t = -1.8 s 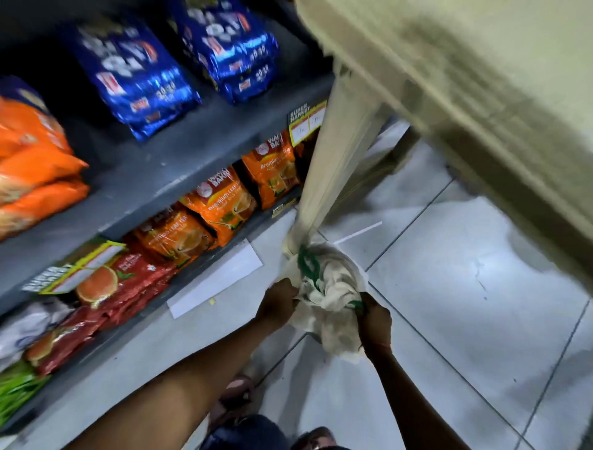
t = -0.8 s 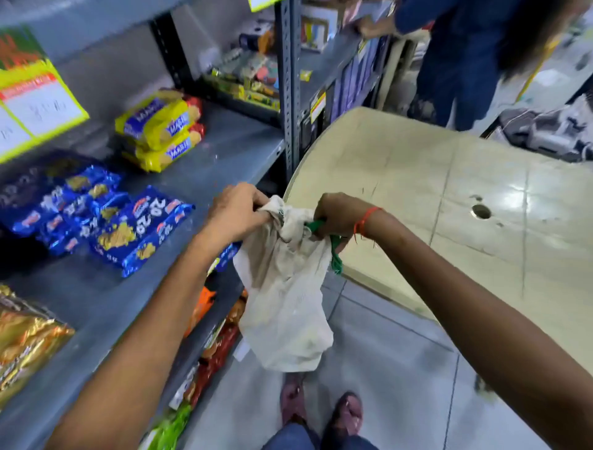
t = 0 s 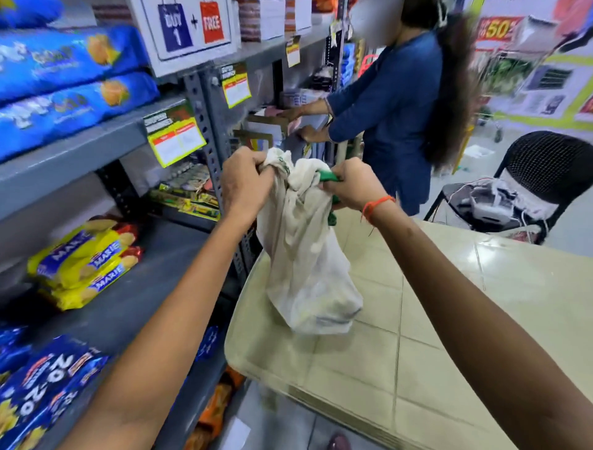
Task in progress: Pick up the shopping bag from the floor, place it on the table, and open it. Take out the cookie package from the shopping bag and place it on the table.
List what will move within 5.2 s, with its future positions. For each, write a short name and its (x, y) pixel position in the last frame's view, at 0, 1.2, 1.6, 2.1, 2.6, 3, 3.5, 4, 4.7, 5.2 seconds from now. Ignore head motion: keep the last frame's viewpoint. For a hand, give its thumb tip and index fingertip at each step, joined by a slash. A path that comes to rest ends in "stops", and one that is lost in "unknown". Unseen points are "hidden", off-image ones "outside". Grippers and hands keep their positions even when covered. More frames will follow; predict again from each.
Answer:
white cloth bag with green handles: (306, 246) (294, 265) (295, 263) (301, 263) (302, 264) (302, 267) (302, 266) (302, 262) (302, 266) (300, 267)
left hand: (267, 166)/(264, 181) (271, 264)/(272, 265) (299, 268)/(286, 251) (262, 271)/(254, 264) (271, 259)/(265, 261) (296, 266)/(299, 258) (306, 256)/(298, 255) (299, 275)/(302, 269) (300, 263)/(313, 255) (270, 257)/(286, 238)
right hand: (321, 187)/(330, 195) (330, 260)/(329, 260) (323, 276)/(325, 259) (357, 249)/(362, 245) (347, 237)/(352, 234) (321, 282)/(321, 280) (324, 275)/(325, 274) (318, 288)/(313, 285) (343, 223)/(345, 228) (319, 284)/(323, 283)

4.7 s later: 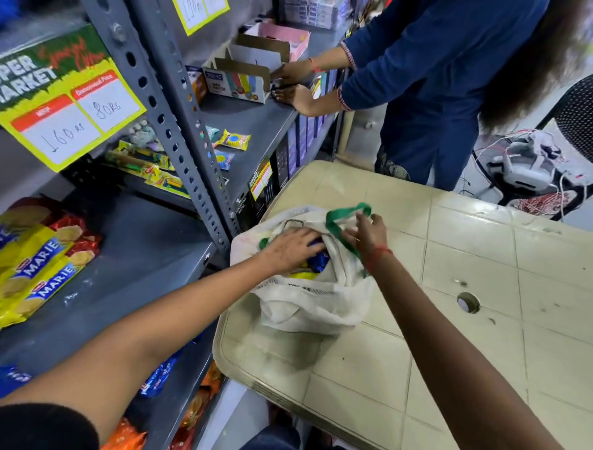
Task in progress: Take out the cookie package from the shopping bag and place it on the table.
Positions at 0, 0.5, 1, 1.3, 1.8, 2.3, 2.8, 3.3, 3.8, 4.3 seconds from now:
yellow Marie biscuit pack: hidden (309, 281) (309, 281) (309, 281) (309, 281) (315, 306) (330, 320) (331, 278) (404, 276) (440, 306)
left hand: (303, 258)/(318, 247) (265, 247)/(286, 221) (282, 278)/(311, 238) (290, 259)/(293, 227) (301, 301)/(289, 286) (323, 315)/(309, 302) (334, 310)/(326, 292) (313, 277)/(310, 245) (368, 252)/(363, 245) (418, 296)/(419, 284)
right hand: (361, 211)/(362, 215) (325, 286)/(330, 285) (323, 285)/(352, 232) (330, 273)/(344, 241) (312, 314)/(331, 276) (325, 310)/(350, 279) (340, 308)/(348, 284) (346, 281)/(357, 270) (391, 264)/(385, 269) (436, 303)/(444, 295)

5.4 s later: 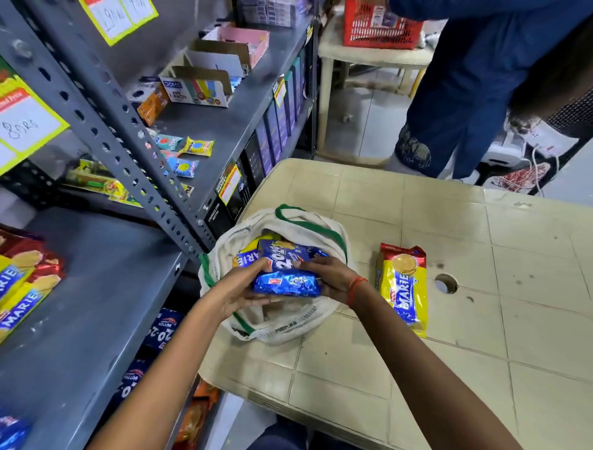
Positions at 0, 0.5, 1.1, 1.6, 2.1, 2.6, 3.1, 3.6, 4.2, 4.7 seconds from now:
yellow Marie biscuit pack: (249, 256) (249, 256) (249, 256) (260, 261) (252, 264) (322, 251) (469, 292) (475, 300) stops
blue 20-20 cookie pack: (287, 270) (374, 317) (393, 386) (395, 380) stops
blue 20-20 cookie pack: (317, 252) (317, 252) (317, 252) (317, 252) (317, 252) (317, 252) (317, 252) (317, 252) (305, 251) (310, 253)
left hand: (274, 268)/(276, 271) (370, 305)/(365, 294) (355, 334)/(350, 315) (255, 251)/(260, 236) (250, 234)/(259, 215) (324, 236)/(328, 236) (463, 287)/(449, 272) (415, 275)/(417, 264) (284, 252)/(286, 229) (315, 252)/(311, 262)
right hand: (293, 266)/(294, 268) (382, 313)/(389, 318) (391, 327)/(402, 313) (279, 265)/(289, 260) (252, 265)/(277, 257) (343, 229)/(371, 218) (478, 286)/(479, 285) (438, 273)/(435, 268) (319, 261)/(329, 239) (313, 263)/(325, 248)

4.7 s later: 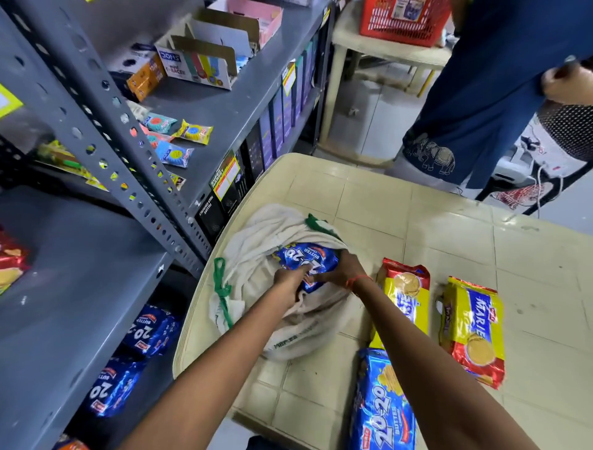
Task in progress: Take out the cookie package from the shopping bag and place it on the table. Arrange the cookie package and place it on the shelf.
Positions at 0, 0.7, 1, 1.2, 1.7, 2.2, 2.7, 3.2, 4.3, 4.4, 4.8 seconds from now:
yellow Marie biscuit pack: (475, 329) (475, 329) (475, 329) (475, 329) (475, 329) (482, 315) (425, 308) (420, 310) stops
blue 20-20 cookie pack: (384, 406) (384, 406) (384, 406) (384, 406) (384, 406) (384, 406) (384, 406) (384, 406) (388, 430) (390, 434) (375, 437)
blue 20-20 cookie pack: (309, 264) (379, 296) (502, 335) (565, 363) (587, 368) (580, 378) (580, 378) (552, 363) (382, 403) (382, 405) (356, 405)
left hand: (314, 263)/(308, 273) (378, 305)/(378, 301) (502, 360)/(479, 328) (559, 380)/(535, 340) (545, 369)/(530, 334) (467, 321)/(451, 300) (423, 311)/(406, 287) (562, 389)/(528, 353) (375, 449)/outside (384, 449)/outside (362, 440)/(349, 442)
right hand: (311, 276)/(325, 259) (383, 273)/(376, 283) (519, 333)/(515, 335) (573, 361)/(565, 358) (563, 370)/(561, 358) (486, 343)/(482, 318) (449, 330)/(455, 308) (536, 383)/(540, 378) (403, 411)/(421, 367) (399, 405)/(411, 372) (395, 414)/(398, 400)

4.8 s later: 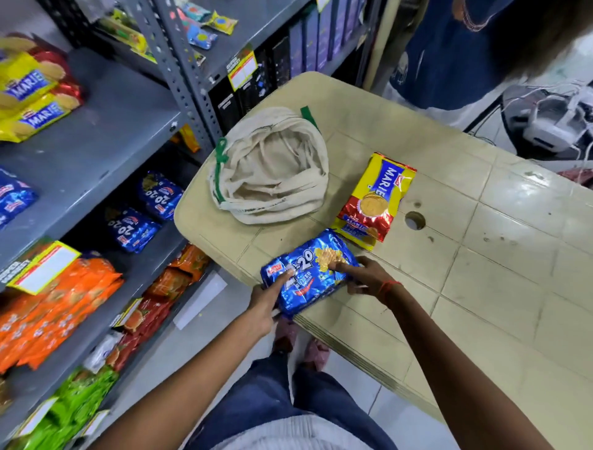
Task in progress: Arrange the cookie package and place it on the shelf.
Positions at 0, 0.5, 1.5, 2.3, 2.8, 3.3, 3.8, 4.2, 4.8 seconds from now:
yellow Marie biscuit pack: (357, 234) (357, 234) (357, 234) (357, 234) (357, 234) (364, 233) (296, 188) (133, 169) (98, 146)
yellow Marie biscuit pack: (377, 197) (377, 197) (377, 197) (377, 197) (377, 197) (374, 198) (281, 163) (102, 141) (62, 116)
blue 20-20 cookie pack: (311, 281) (237, 269) outside outside stops
blue 20-20 cookie pack: (309, 271) (240, 251) outside outside stops
left hand: (295, 269)/(290, 280) (210, 246)/(206, 253) outside outside/(8, 259) (298, 194)/(303, 214) (371, 188)/(368, 216) (249, 158)/(256, 180) (26, 135)/(64, 160) outside/(37, 139)
right hand: (329, 264)/(341, 268) (247, 241)/(267, 251) outside (32, 162)/(84, 179) (325, 144)/(340, 155) (377, 170)/(386, 183) (282, 117)/(298, 133) (54, 70)/(126, 115) (42, 69)/(92, 103)

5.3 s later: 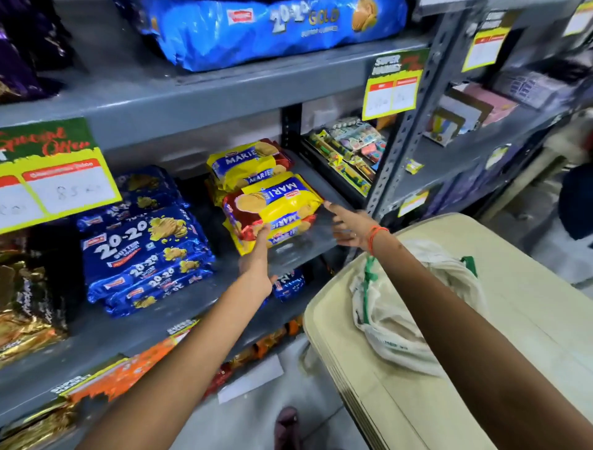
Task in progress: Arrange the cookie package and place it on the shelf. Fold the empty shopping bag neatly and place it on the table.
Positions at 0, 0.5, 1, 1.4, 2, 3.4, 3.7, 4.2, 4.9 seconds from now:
white cloth bag with green handles: (412, 308) (412, 308) (416, 305) (426, 305) (435, 306) (470, 303) (537, 306) outside (479, 356)
left hand: (269, 221)/(267, 246) (399, 266)/(398, 280) (416, 266)/(411, 249) (425, 253)/(418, 248) (412, 248)/(394, 251) (429, 197)/(422, 197) (464, 167)/(463, 182) (490, 107)/(508, 114) (399, 266)/(406, 275)
right hand: (321, 204)/(330, 222) (454, 273)/(454, 285) (451, 329)/(463, 359) (478, 353)/(475, 371) (535, 352)/(523, 363) outside outside outside outside

